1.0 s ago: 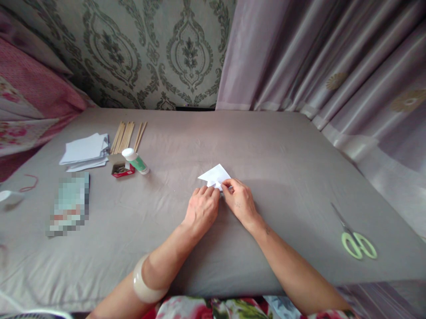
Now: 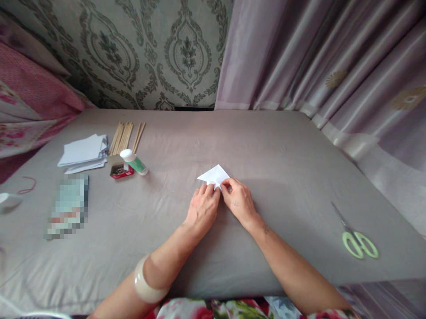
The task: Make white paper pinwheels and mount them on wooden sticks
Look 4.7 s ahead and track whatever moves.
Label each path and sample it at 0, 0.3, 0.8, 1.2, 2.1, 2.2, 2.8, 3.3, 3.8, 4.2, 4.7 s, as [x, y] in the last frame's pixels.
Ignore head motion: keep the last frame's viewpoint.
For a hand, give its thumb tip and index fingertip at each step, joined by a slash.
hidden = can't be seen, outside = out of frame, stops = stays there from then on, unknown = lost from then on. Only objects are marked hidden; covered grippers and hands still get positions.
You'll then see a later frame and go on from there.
left hand: [214, 199]/[219, 193] [215, 199]/[219, 193] [216, 198]/[218, 193] [216, 199]/[218, 193] [216, 198]/[219, 192] [216, 199]/[219, 192] [201, 182]/[204, 185] [209, 187]/[204, 191] [204, 185]/[204, 187] [196, 177]/[199, 177] [195, 175]/[197, 175]
right hand: [223, 186]/[220, 186] [223, 186]/[220, 187] [223, 186]/[220, 186] [223, 186]/[220, 187] [221, 189]/[215, 185] [221, 189]/[215, 186] [223, 188]/[214, 188] [229, 177]/[221, 177] [236, 181]/[230, 175] [228, 189]/[222, 174] [221, 193]/[214, 188]

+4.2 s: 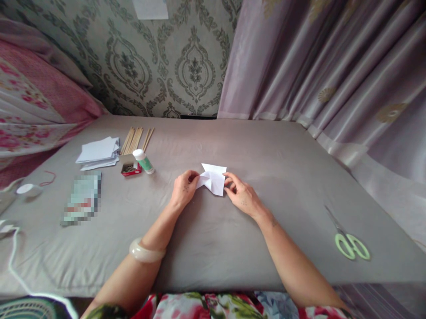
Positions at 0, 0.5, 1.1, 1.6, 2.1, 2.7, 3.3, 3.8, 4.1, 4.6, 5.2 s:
left hand: [198, 177]/[201, 177] [197, 175]/[199, 176] [205, 185]/[206, 185] [207, 197]/[207, 200] [208, 200]/[208, 203] [209, 201]/[211, 203] [209, 201]/[212, 197] stops
right hand: [227, 189]/[222, 175] [220, 192]/[214, 188] [218, 196]/[216, 196] [216, 194]/[216, 198] [214, 189]/[212, 189] [215, 188]/[215, 183] [214, 188]/[217, 178] stops

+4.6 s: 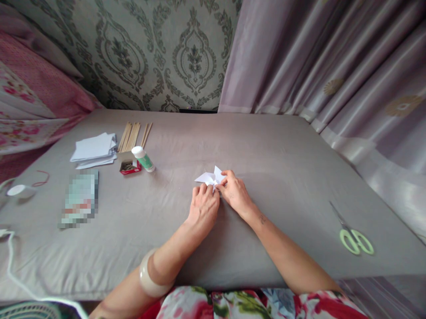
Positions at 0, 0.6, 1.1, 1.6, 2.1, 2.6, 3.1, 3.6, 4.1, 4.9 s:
left hand: [213, 201]/[216, 195] [214, 200]/[216, 196] [214, 201]/[216, 197] [214, 201]/[216, 195] [214, 200]/[216, 201] [209, 189]/[202, 192] [206, 187]/[204, 190] [195, 174]/[196, 174] [197, 175]/[200, 173] [209, 193]/[208, 198]
right hand: [218, 186]/[219, 175] [217, 186]/[218, 176] [216, 186]/[216, 183] [216, 186]/[212, 186] [221, 186]/[213, 187] [221, 180]/[214, 179] [234, 175]/[231, 176] [229, 185]/[221, 176] [215, 194]/[215, 198] [217, 192]/[215, 195]

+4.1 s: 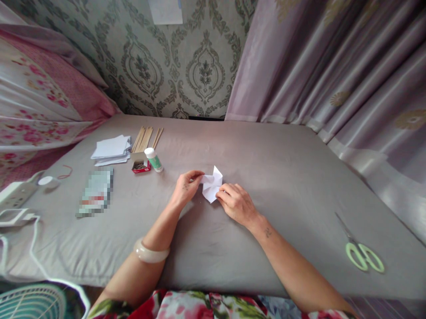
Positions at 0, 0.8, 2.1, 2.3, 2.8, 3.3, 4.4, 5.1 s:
left hand: [202, 177]/[205, 175] [212, 194]/[211, 200] [214, 203]/[215, 200] [214, 203]/[215, 200] [213, 203]/[216, 199] [213, 202]/[216, 201] [198, 183]/[198, 187] [205, 188]/[204, 191]
right hand: [218, 196]/[218, 200] [220, 195]/[218, 197] [220, 192]/[218, 192] [219, 192]/[218, 192] [219, 192]/[215, 190] [219, 193]/[214, 192] [220, 191]/[214, 189] [230, 185]/[224, 181]

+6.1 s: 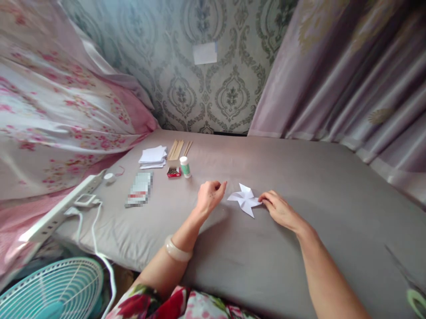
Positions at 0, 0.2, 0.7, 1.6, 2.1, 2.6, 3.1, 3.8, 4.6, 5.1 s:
small metal thumbtack: hidden hidden hidden hidden hidden hidden [220, 184] [244, 193] [260, 187] [259, 186]
left hand: [226, 183]/[223, 195] [223, 184]/[217, 199] [165, 166]/[167, 168] [173, 171]/[176, 172] [171, 167]/[173, 169] [170, 158]/[170, 161] [219, 181]/[218, 183] [249, 192]/[244, 197] [242, 184]/[240, 187] [242, 195]/[239, 194]
right hand: [263, 199]/[257, 202] [264, 193]/[261, 193] [263, 192]/[263, 194] [262, 193]/[262, 194] [263, 193]/[262, 194] [262, 193]/[261, 194] [255, 189]/[253, 190] [246, 195]/[245, 195] [260, 185]/[261, 187] [258, 187]/[258, 186]

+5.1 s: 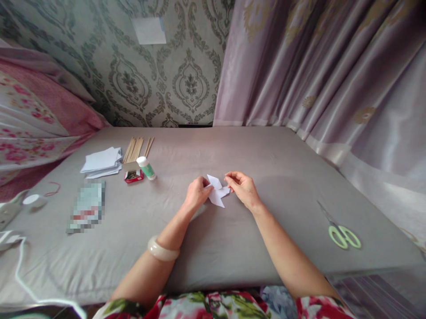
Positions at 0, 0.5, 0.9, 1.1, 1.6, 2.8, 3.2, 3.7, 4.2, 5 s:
white paper pinwheel: [216, 191] [210, 175] [211, 174] [215, 175] [216, 176] [216, 176] [216, 176] [217, 176] [217, 176] [216, 180]
small metal thumbtack: [226, 176] [221, 178] [220, 179] [221, 178] [220, 179] [218, 180] stops
left hand: [212, 188]/[210, 187] [208, 177]/[203, 176] [212, 177]/[208, 177] [215, 178]/[215, 176] [216, 178]/[216, 175] [217, 179]/[218, 176] [218, 179]/[218, 178] [220, 182]/[220, 179] [219, 180]/[220, 180] [217, 180]/[219, 182]
right hand: [225, 177]/[225, 176] [222, 180]/[223, 180] [222, 180]/[221, 182] [221, 180]/[221, 181] [219, 181]/[220, 181] [219, 181]/[220, 184] stops

